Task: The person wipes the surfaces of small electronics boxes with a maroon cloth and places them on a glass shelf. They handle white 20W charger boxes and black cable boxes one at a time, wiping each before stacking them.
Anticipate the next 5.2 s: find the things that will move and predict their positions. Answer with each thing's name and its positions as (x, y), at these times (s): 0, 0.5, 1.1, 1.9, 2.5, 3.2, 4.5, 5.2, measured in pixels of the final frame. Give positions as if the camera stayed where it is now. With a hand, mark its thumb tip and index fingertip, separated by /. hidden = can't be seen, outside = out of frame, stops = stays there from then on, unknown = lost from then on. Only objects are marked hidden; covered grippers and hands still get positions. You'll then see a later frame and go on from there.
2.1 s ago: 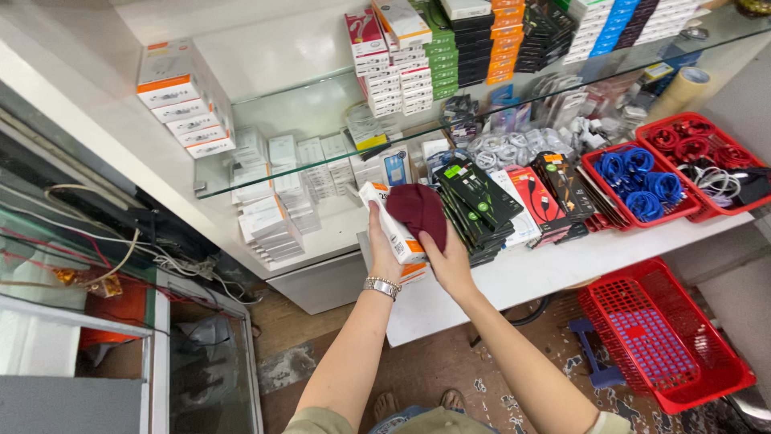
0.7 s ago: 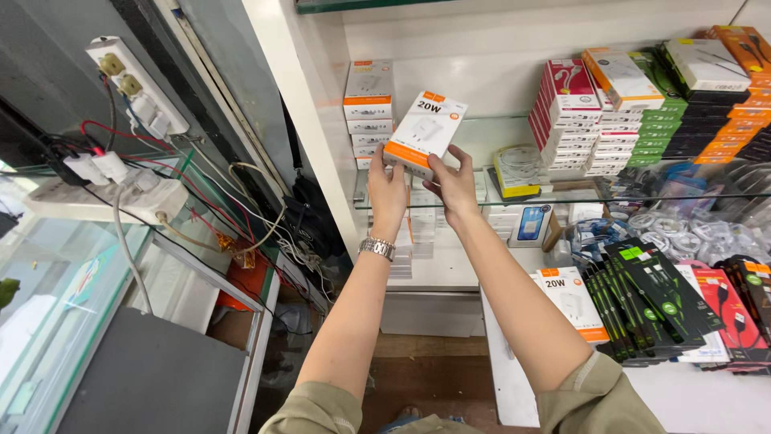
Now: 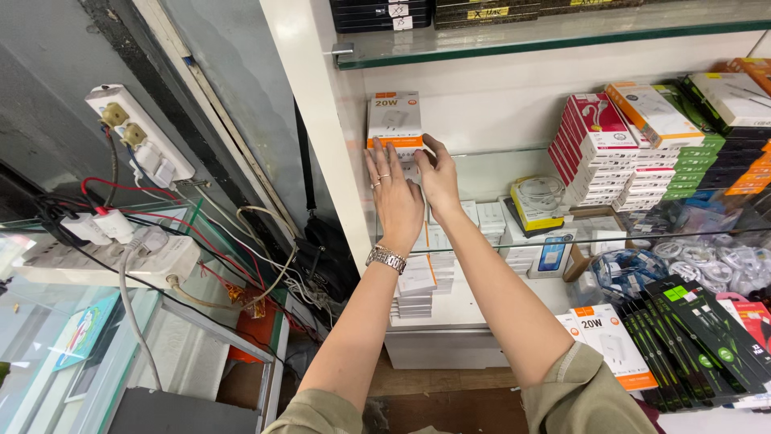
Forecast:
maroon cloth: (648, 416) (648, 416) (648, 416) (648, 416) outside (643, 382) (664, 351) (676, 354)
white and orange 20W charger box: (599, 402) (599, 402) (599, 402) (599, 402) (539, 357) (567, 374) (601, 389) (602, 370)
left hand: (407, 183)/(387, 144) (403, 179)/(389, 134) (435, 188)/(436, 173) (582, 332)/(580, 323) (539, 380)/(509, 376) (585, 396)/(572, 374) (593, 398)/(567, 378) (596, 368)/(565, 331)
right hand: (418, 153)/(426, 136) (409, 153)/(417, 120) (438, 178)/(448, 149) (616, 332)/(612, 312) outside/(630, 418) (606, 371)/(638, 339) (631, 324)/(626, 303) (626, 349)/(654, 309)

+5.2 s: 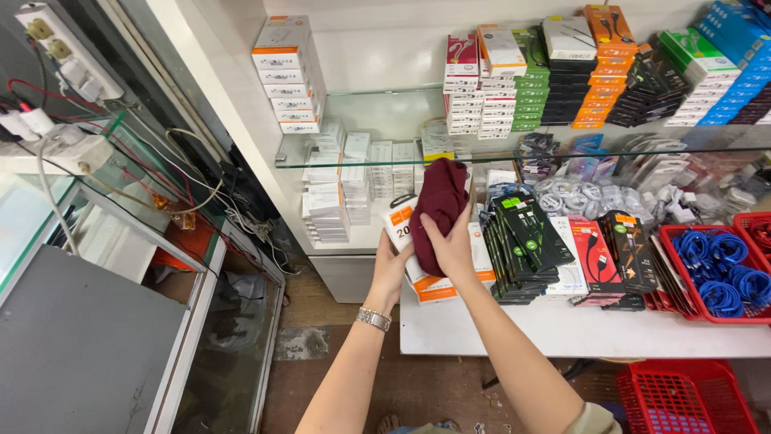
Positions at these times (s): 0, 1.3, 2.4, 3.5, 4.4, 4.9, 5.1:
maroon cloth: (438, 211) (449, 210) (437, 243) (450, 295) (450, 325) stops
white and orange 20W charger box: (406, 235) (416, 245) (398, 226) (382, 234) (357, 162) (298, 37) (274, 33)
left hand: (414, 241)/(401, 218) (403, 229)/(421, 231) (390, 219)/(366, 203) (347, 228)/(376, 213) (322, 185)/(319, 177) (287, 100)/(263, 66) (289, 99)/(256, 66)
right hand: (425, 220)/(458, 194) (434, 207)/(455, 191) (417, 249)/(430, 228) (455, 319)/(456, 283) (373, 178)/(386, 168) (309, 75)/(334, 61) (305, 65)/(316, 52)

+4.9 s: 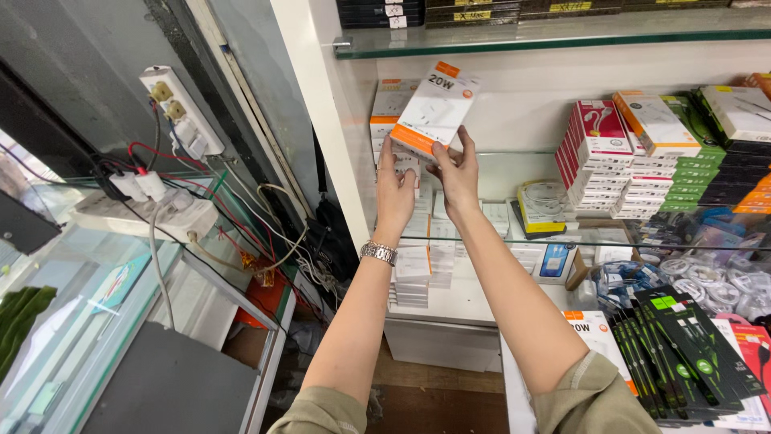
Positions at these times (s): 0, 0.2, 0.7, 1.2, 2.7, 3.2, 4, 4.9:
maroon cloth: outside outside outside outside (569, 413) (563, 368) (549, 333) (540, 342)
white and orange 20W charger box: (435, 110) (408, 104) (396, 96) (389, 101) stops
white and orange 20W charger box: (536, 369) (536, 369) (536, 369) (536, 369) (522, 357) (550, 389) (545, 371) (512, 346)
left hand: (410, 173)/(387, 137) (408, 169)/(377, 135) (412, 157)/(384, 127) (477, 227)/(479, 218) (523, 372)/(507, 368) (559, 398)/(538, 361) (557, 383)/(533, 339) (499, 342)/(502, 334)
right hand: (437, 147)/(458, 129) (429, 134)/(438, 119) (414, 128)/(430, 109) (489, 199)/(479, 192) (600, 422)/(613, 400) (579, 355)/(598, 332) (584, 333)/(584, 312) (581, 356)/(581, 329)

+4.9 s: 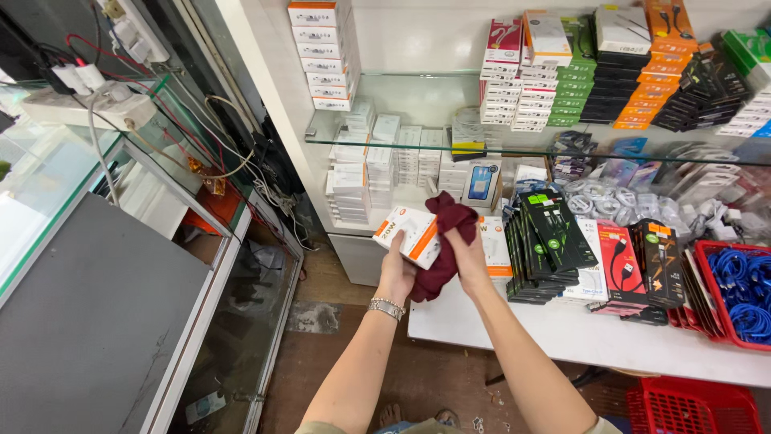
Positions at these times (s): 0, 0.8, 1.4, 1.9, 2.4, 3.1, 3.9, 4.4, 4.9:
maroon cloth: (446, 241) (442, 298) (451, 311) stops
white and orange 20W charger box: (410, 234) (397, 235) (393, 173) (356, 34) outside outside stops
white and orange 20W charger box: (494, 247) (494, 247) (494, 247) (494, 247) (494, 247) (494, 247) (494, 247) (477, 239) (423, 217)
left hand: (399, 231)/(408, 229) (384, 234)/(386, 230) (373, 180)/(365, 183) (335, 78)/(316, 53) (307, 50)/(284, 7) (330, 67)/(327, 45) (457, 223)/(449, 218) (471, 248)/(463, 256) (422, 236)/(412, 232)
right hand: (447, 227)/(456, 211) (448, 300)/(451, 269) (413, 182)/(406, 186) (364, 72)/(389, 67) (333, 13)/(348, 1) (341, 40)/(351, 29) (479, 218)/(475, 218) (474, 273)/(489, 258) (433, 312)/(432, 285)

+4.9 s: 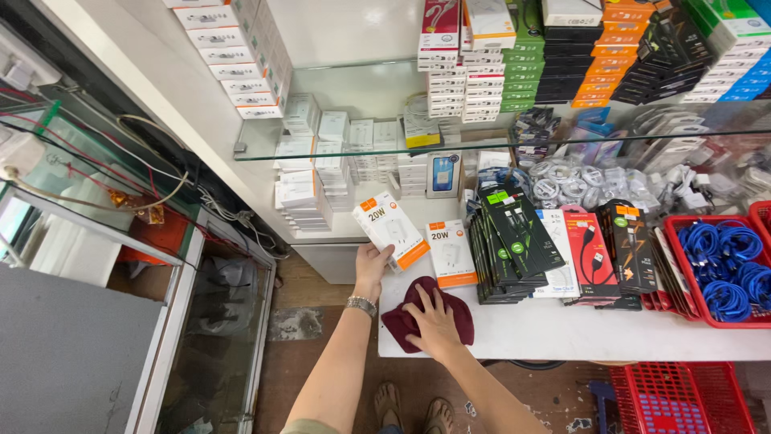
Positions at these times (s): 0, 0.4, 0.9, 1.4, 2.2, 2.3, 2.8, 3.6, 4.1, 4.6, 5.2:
maroon cloth: (426, 316) (401, 262) (429, 240) (424, 224) (414, 229) (446, 250) (424, 238) (439, 301) stops
white and orange 20W charger box: (390, 229) (388, 241) (400, 269) (391, 255) (369, 225) (373, 230) (374, 237) (357, 213) (308, 143) (274, 93) (241, 85)
left hand: (392, 248)/(382, 243) (401, 265)/(395, 243) (410, 272)/(402, 249) (396, 271)/(386, 248) (374, 237)/(371, 224) (364, 236)/(365, 224) (366, 236)/(390, 228) (349, 212)/(331, 195) (297, 172)/(281, 160) (286, 126)/(261, 103) (262, 119)/(234, 80)
right hand: (410, 333)/(406, 304) (405, 265)/(418, 235) (426, 232)/(447, 208) (429, 210)/(443, 197) (405, 250)/(423, 222) (442, 234)/(461, 217) (409, 265)/(434, 241) (381, 225)/(380, 199) (331, 162)/(336, 137) (295, 116)/(303, 91) (263, 97)/(277, 73)

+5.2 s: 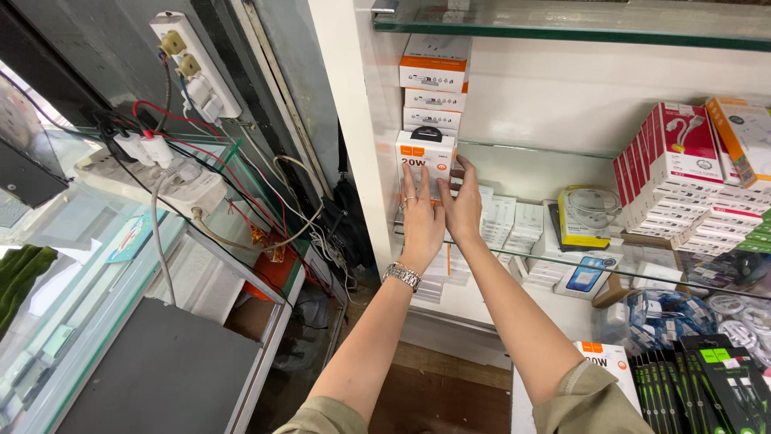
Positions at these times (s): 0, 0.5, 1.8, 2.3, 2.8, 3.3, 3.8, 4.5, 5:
maroon cloth: outside outside outside outside (559, 418) (568, 390) (579, 397) (580, 385) (610, 368)
white and orange 20W charger box: (612, 374) (612, 374) (612, 374) (612, 374) (612, 374) (598, 363) (602, 361) (583, 401) outside
left hand: (436, 205)/(422, 164) (436, 189)/(425, 141) (499, 250)/(496, 219) (559, 345)/(535, 329) (547, 360)/(527, 351) (550, 355)/(561, 364) (570, 346)/(559, 357) (546, 378)/(538, 369) (573, 427)/(553, 396)
right hand: (440, 181)/(460, 158) (450, 160)/(463, 143) (505, 218)/(498, 213) (577, 349)/(580, 335) outside/(590, 418) (574, 410)/(613, 375) (580, 415)/(626, 374) (603, 384)/(614, 359) (634, 360)/(634, 335)

